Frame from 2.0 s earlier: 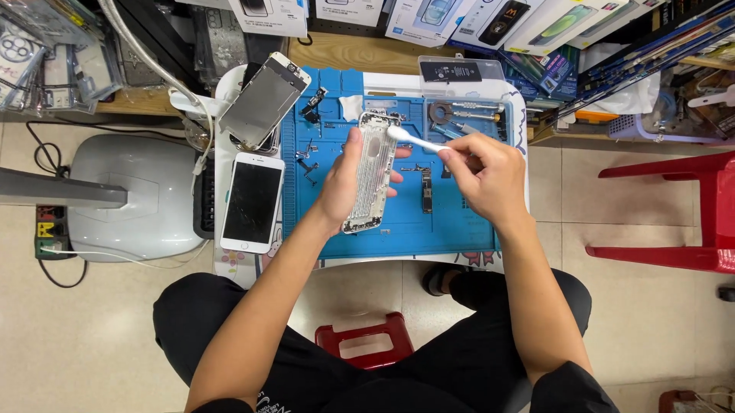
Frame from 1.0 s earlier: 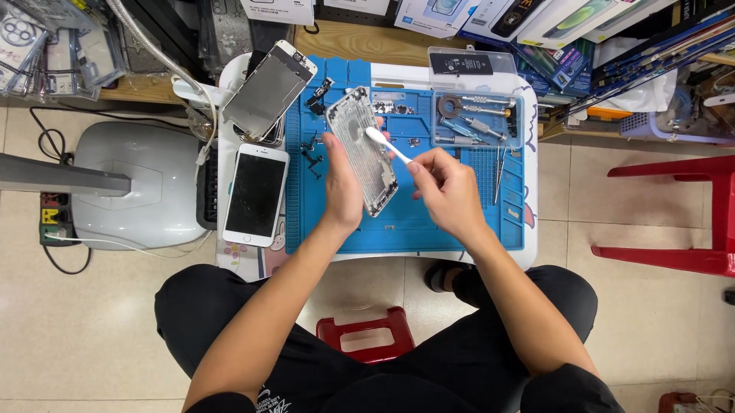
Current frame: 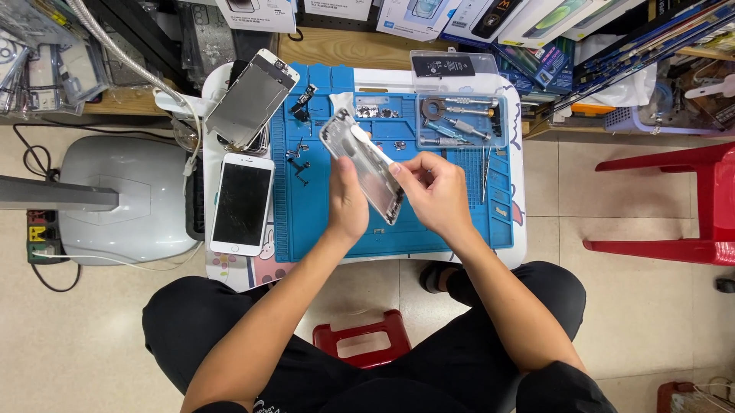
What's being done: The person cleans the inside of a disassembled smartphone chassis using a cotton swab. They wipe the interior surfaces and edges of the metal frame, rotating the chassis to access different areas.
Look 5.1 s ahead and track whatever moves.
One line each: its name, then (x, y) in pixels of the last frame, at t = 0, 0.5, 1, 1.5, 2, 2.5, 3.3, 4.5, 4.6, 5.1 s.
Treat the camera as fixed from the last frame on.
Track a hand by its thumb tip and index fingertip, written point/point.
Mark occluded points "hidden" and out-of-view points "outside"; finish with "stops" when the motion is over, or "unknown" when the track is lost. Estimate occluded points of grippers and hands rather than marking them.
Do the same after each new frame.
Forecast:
silver phone chassis: (364, 166) (353, 146) (369, 160) (351, 143) (350, 141) (364, 154) (340, 138) (356, 153) (370, 163) (332, 138)
left hand: (351, 157)/(360, 127) (369, 146)/(348, 113) (392, 163)/(368, 120) (372, 149)/(346, 102) (368, 150)/(342, 101) (384, 163)/(362, 115) (359, 147)/(328, 97) (377, 160)/(352, 110) (392, 172)/(372, 124) (351, 146)/(323, 94)

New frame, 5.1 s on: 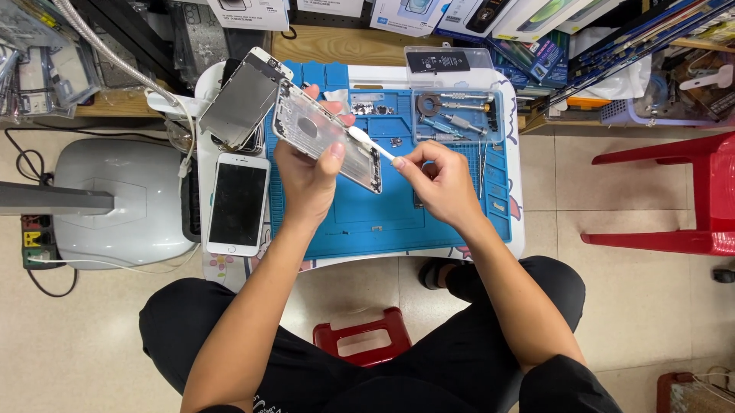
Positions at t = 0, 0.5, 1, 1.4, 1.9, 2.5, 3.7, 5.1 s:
silver phone chassis: (326, 137) (320, 137) (309, 128) (285, 124) (277, 129) (277, 131) (292, 138) (280, 134)
white toothbrush: (385, 153) (388, 154) (393, 160) (383, 164) (370, 182) (366, 192) (379, 186) (370, 180)
left hand: (346, 144)/(316, 92) (338, 144)/(312, 90) (289, 128)/(318, 85) (239, 129)/(292, 77) (225, 131)/(274, 87) (217, 137)/(274, 84) (249, 144)/(299, 80) (229, 138)/(289, 83)
right hand: (399, 158)/(402, 169) (402, 160)/(402, 171) (405, 163)/(409, 172) (394, 168)/(397, 177) (382, 183)/(380, 183) (380, 187)/(379, 188) (387, 189)/(393, 195) (379, 184)/(383, 190)

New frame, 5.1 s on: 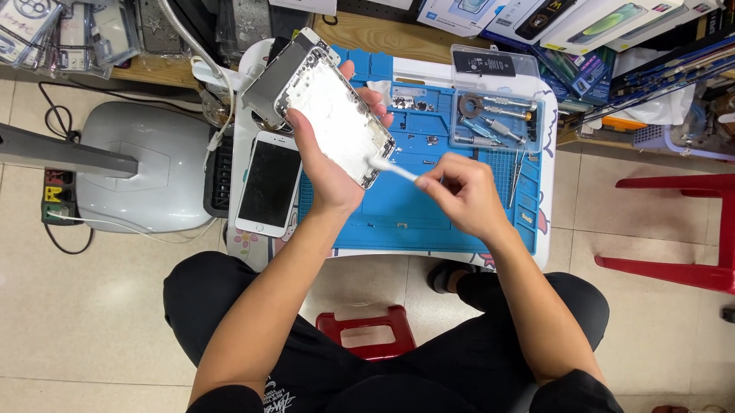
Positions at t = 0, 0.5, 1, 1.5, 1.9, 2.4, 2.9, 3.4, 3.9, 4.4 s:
silver phone chassis: (335, 117) (334, 120) (328, 118) (328, 113) (311, 111) (313, 112) (321, 117) (343, 127) (348, 128) (354, 131)
white toothbrush: (410, 176) (419, 158) (402, 177) (409, 169) (391, 183) (397, 177) (408, 182) (411, 187) (415, 177) (412, 196)
left hand: (288, 114)/(349, 66) (283, 112)/(347, 66) (279, 113)/(337, 67) (277, 110)/(347, 61) (261, 119)/(317, 58) (261, 116)/(321, 59) (274, 121)/(336, 64) (313, 147)/(359, 83) (322, 149)/(363, 86) (327, 157)/(371, 91)
right hand: (418, 180)/(421, 187) (426, 169)/(430, 177) (411, 185)/(417, 193) (420, 172)/(417, 181) (403, 187)/(399, 193) (408, 180)/(407, 186) (418, 184)/(418, 190) (423, 187)/(428, 191) (427, 179)/(432, 183) (422, 198)/(424, 208)

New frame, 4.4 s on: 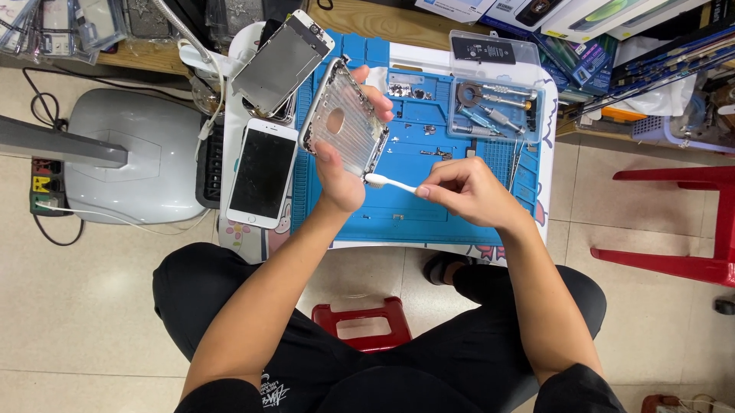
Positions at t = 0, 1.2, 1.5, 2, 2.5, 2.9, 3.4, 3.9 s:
silver phone chassis: (347, 119) (335, 116) (331, 113) (380, 140) (436, 140) (415, 143) (415, 149) (417, 143)
white toothbrush: (408, 188) (424, 148) (423, 148) (441, 173) (482, 129) (459, 129) (452, 151) (449, 150)
left hand: (318, 146)/(365, 78) (301, 130)/(348, 69) (290, 121)/(345, 61) (336, 102)/(398, 104) (456, 175)/(455, 130) (417, 148)/(428, 133) (419, 154)/(425, 147) (420, 146)/(425, 143)
right hand: (418, 190)/(420, 201) (436, 152)/(441, 161) (435, 153)/(438, 161) (410, 173)/(418, 159) (463, 141)/(458, 140) (477, 139)/(460, 134) (468, 157)/(452, 162) (462, 159)/(450, 160)

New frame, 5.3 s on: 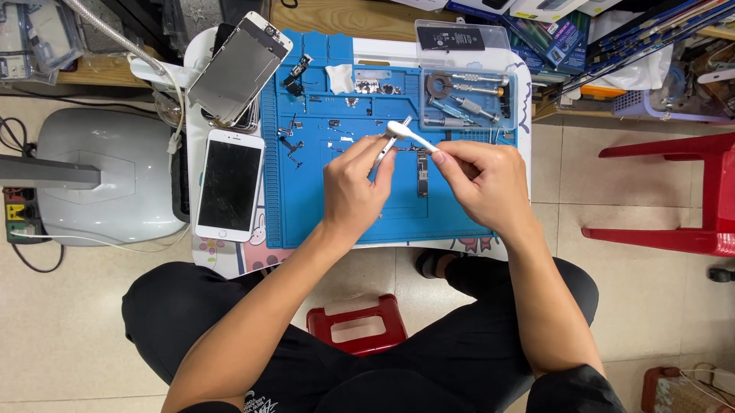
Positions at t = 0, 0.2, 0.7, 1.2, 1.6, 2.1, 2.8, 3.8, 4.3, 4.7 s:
silver phone chassis: (389, 143) (390, 144) (388, 146) (387, 144) (389, 145) (394, 147) (394, 148) (392, 142) (409, 160) (427, 120)
white toothbrush: (425, 143) (436, 132) (436, 138) (432, 143) (437, 139) (444, 138) (442, 134) (412, 161) (466, 111) (487, 112)
left hand: (394, 149)/(397, 137) (393, 148)/(398, 134) (393, 147)/(398, 133) (392, 146)/(395, 135) (393, 148)/(397, 136) (396, 152)/(401, 138) (396, 151)/(402, 138) (389, 154)/(398, 143) (420, 178)/(438, 178) (376, 135)/(382, 103)
right hand: (440, 151)/(427, 156) (451, 141)/(440, 147) (452, 145)/(443, 150) (450, 153)/(435, 157) (451, 149)/(440, 153) (454, 154)/(436, 162) (459, 146)/(447, 149) (424, 167)/(413, 174) (448, 137)/(441, 141) (443, 140)/(463, 113)

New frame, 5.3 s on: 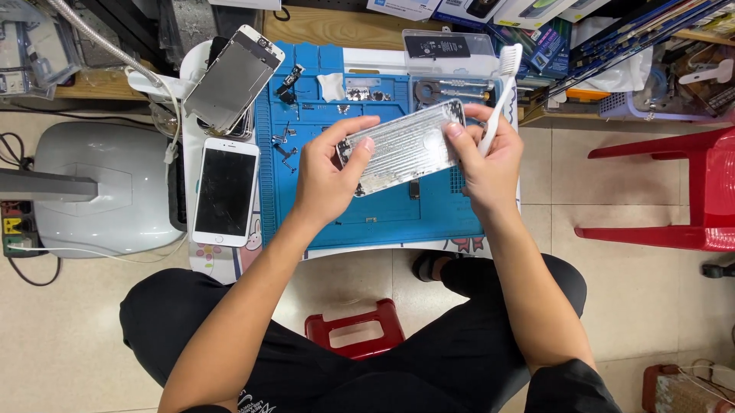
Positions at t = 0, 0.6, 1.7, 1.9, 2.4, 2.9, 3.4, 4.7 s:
silver phone chassis: (402, 147) (369, 141) (361, 146) (375, 160) (356, 166) (345, 169) (342, 171) (336, 159)
white toothbrush: (498, 106) (432, 127) (388, 143) (390, 140) (399, 145) (413, 140) (402, 154) (390, 169)
left hand: (369, 142)/(379, 118) (367, 149)/(335, 85) (383, 163)/(347, 94) (396, 177)/(367, 109) (340, 118)/(371, 126) (354, 117)/(371, 151) (356, 126)/(361, 159) (338, 109)/(361, 123)
right hand: (452, 124)/(461, 111) (413, 154)/(416, 142) (406, 155)/(407, 151) (407, 151)/(410, 150) (416, 153)/(416, 153) (432, 145)/(429, 144) (424, 156)/(419, 158) (409, 170)/(408, 171)

